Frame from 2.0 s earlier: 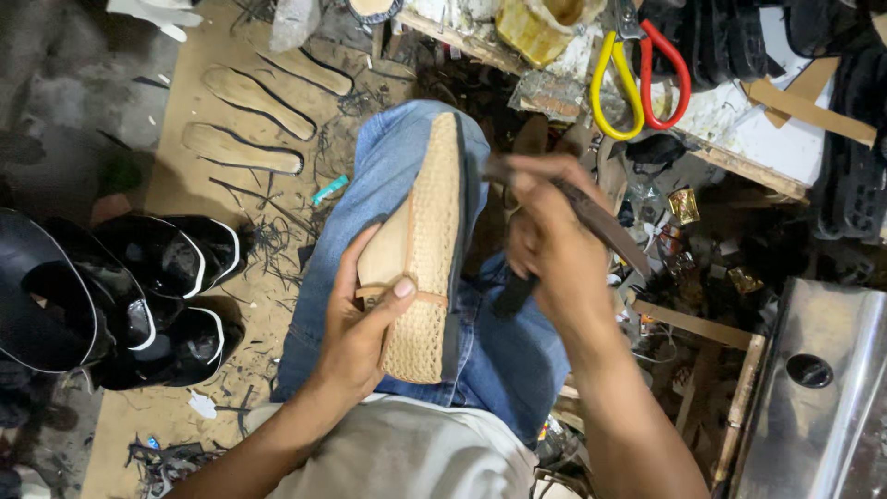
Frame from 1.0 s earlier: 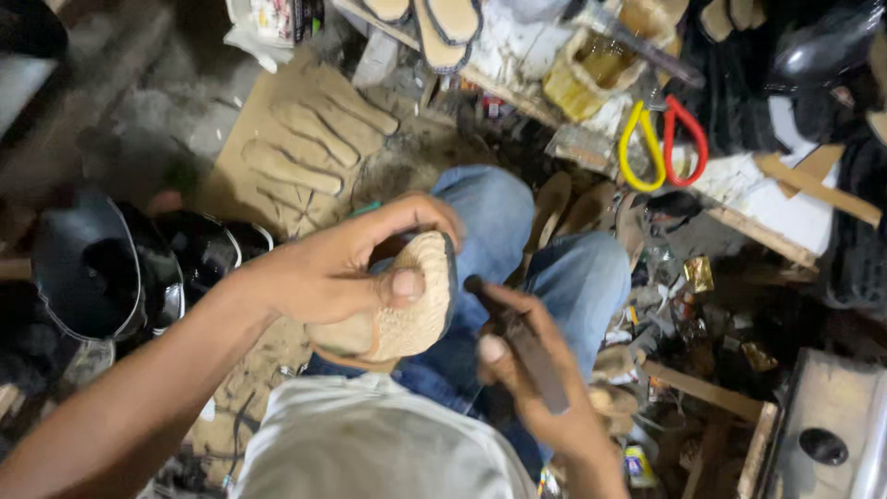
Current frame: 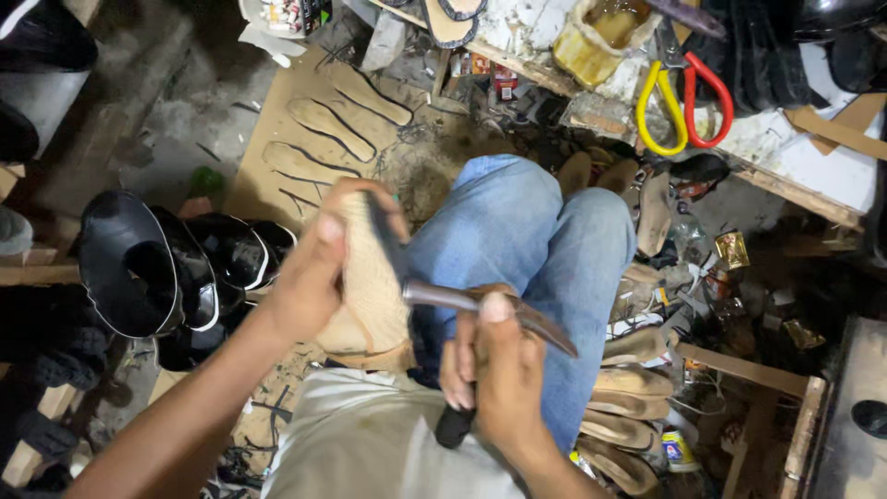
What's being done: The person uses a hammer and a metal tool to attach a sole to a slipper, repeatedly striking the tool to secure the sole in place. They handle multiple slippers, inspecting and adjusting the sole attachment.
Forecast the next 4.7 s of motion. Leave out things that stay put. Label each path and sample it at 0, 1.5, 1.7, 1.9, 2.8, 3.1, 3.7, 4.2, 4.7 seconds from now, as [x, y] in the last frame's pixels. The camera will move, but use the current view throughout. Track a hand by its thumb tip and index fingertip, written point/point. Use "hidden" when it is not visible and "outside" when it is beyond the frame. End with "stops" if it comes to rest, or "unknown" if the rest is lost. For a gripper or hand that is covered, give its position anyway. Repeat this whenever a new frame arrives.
tan woven shoe on a wooden last: [371, 288] [475, 245] [474, 244] [499, 286] [515, 219] [486, 320] [427, 215] [422, 191] [431, 183]
cobbler's hammer with black grip: [471, 340] [499, 373] [499, 373] [499, 373] [499, 373] [497, 359] [494, 339] [558, 333] [621, 360]
left hand: [326, 221]/[383, 203] [400, 182]/[423, 158] [432, 175]/[441, 153] [474, 190]/[493, 179] [368, 129]/[469, 122] [476, 283]/[505, 263] [386, 191]/[412, 155] [390, 156]/[407, 117] [399, 174]/[410, 155]
right hand: [512, 278]/[481, 302] [536, 334]/[564, 292] [538, 323]/[552, 264] [584, 280]/[583, 212] [587, 308]/[596, 244] [579, 213]/[586, 178] [509, 340]/[507, 312] [554, 320]/[534, 335] [633, 326]/[590, 319]

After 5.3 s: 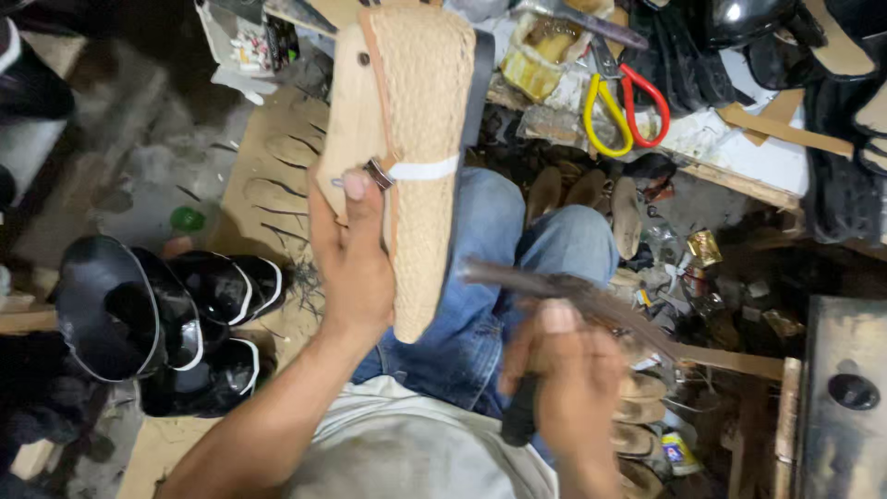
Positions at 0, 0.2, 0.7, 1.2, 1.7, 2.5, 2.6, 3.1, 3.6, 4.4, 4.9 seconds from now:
tan woven shoe on a wooden last: [405, 164] [411, 165] [463, 215] [427, 185] [401, 166] [427, 162] [422, 160] [435, 188] [460, 213] [536, 315] [439, 285]
cobbler's hammer with black grip: [547, 333] [638, 376] [608, 346] [774, 412] [595, 414] [552, 354] [635, 369] [530, 354] [450, 354] [450, 354] [451, 363]
left hand: [350, 179]/[350, 143] [386, 192]/[373, 152] [403, 206]/[413, 175] [376, 150]/[420, 141] [347, 146]/[372, 127] [374, 168]/[372, 143] [383, 181]/[375, 150] [379, 176]/[395, 149] [385, 208]/[430, 191] [523, 347]/[544, 241] [441, 266]/[457, 221]
right hand: [566, 311]/[529, 354] [654, 333]/[582, 359] [652, 334]/[592, 372] [806, 384]/[719, 355] [582, 355]/[550, 369] [585, 321]/[532, 359] [663, 355]/[600, 358] [510, 338]/[498, 357] [430, 367]/[534, 265] [549, 372]/[580, 263] [439, 378]/[446, 338]

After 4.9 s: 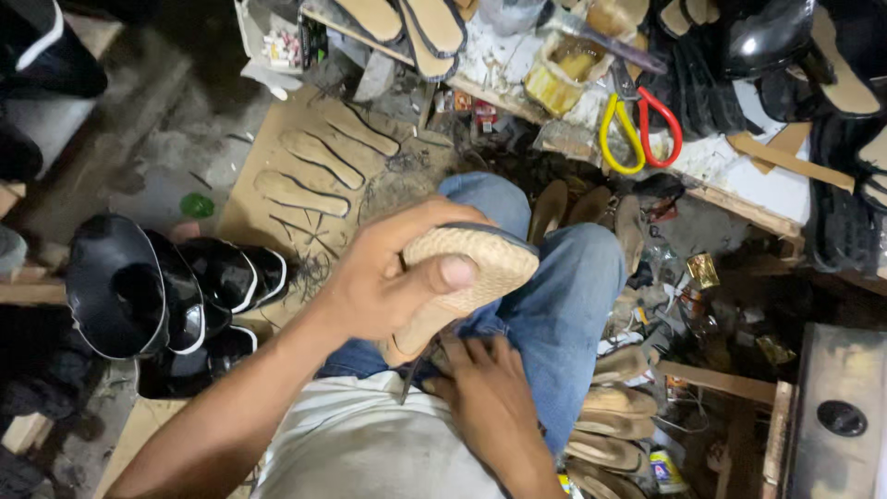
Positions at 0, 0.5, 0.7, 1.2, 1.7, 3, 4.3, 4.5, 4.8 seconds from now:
tan woven shoe on a wooden last: [457, 284] [482, 313] [509, 336] [496, 327] [443, 313] [486, 235] [528, 323] [526, 328] [539, 321]
cobbler's hammer with black grip: [455, 363] [796, 423] [736, 331] [682, 331] [717, 360] [455, 396] stops
left hand: [462, 266]/[478, 225] [487, 305]/[505, 273] [504, 343]/[519, 303] [495, 329]/[501, 294] [437, 283]/[461, 265] [317, 151]/[336, 130] [522, 262]/[537, 177] [509, 261]/[526, 187] [501, 293]/[533, 193]
right hand: [442, 378]/[451, 339] [791, 373]/[739, 399] [710, 318]/[682, 363] [649, 309]/[645, 357] [708, 342]/[659, 395] [607, 343]/[602, 282] [548, 299]/[633, 217] [544, 301]/[619, 216] [521, 340]/[609, 219]

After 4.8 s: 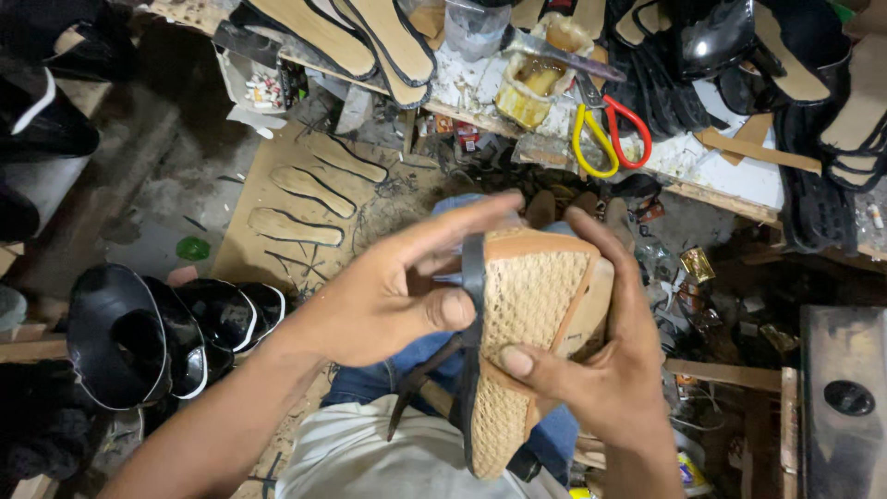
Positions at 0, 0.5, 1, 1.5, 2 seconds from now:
tan woven shoe on a wooden last: [524, 326] [463, 269] [450, 251] [437, 232] [519, 324]
left hand: [479, 300]/[504, 204] [442, 335]/[438, 202] [447, 299]/[425, 209] [412, 256]/[383, 189] [476, 379]/[491, 292]
right hand: [510, 346]/[582, 222] [457, 332]/[530, 175] [406, 289]/[490, 185] [511, 322]/[542, 216] [685, 181]/[664, 164]

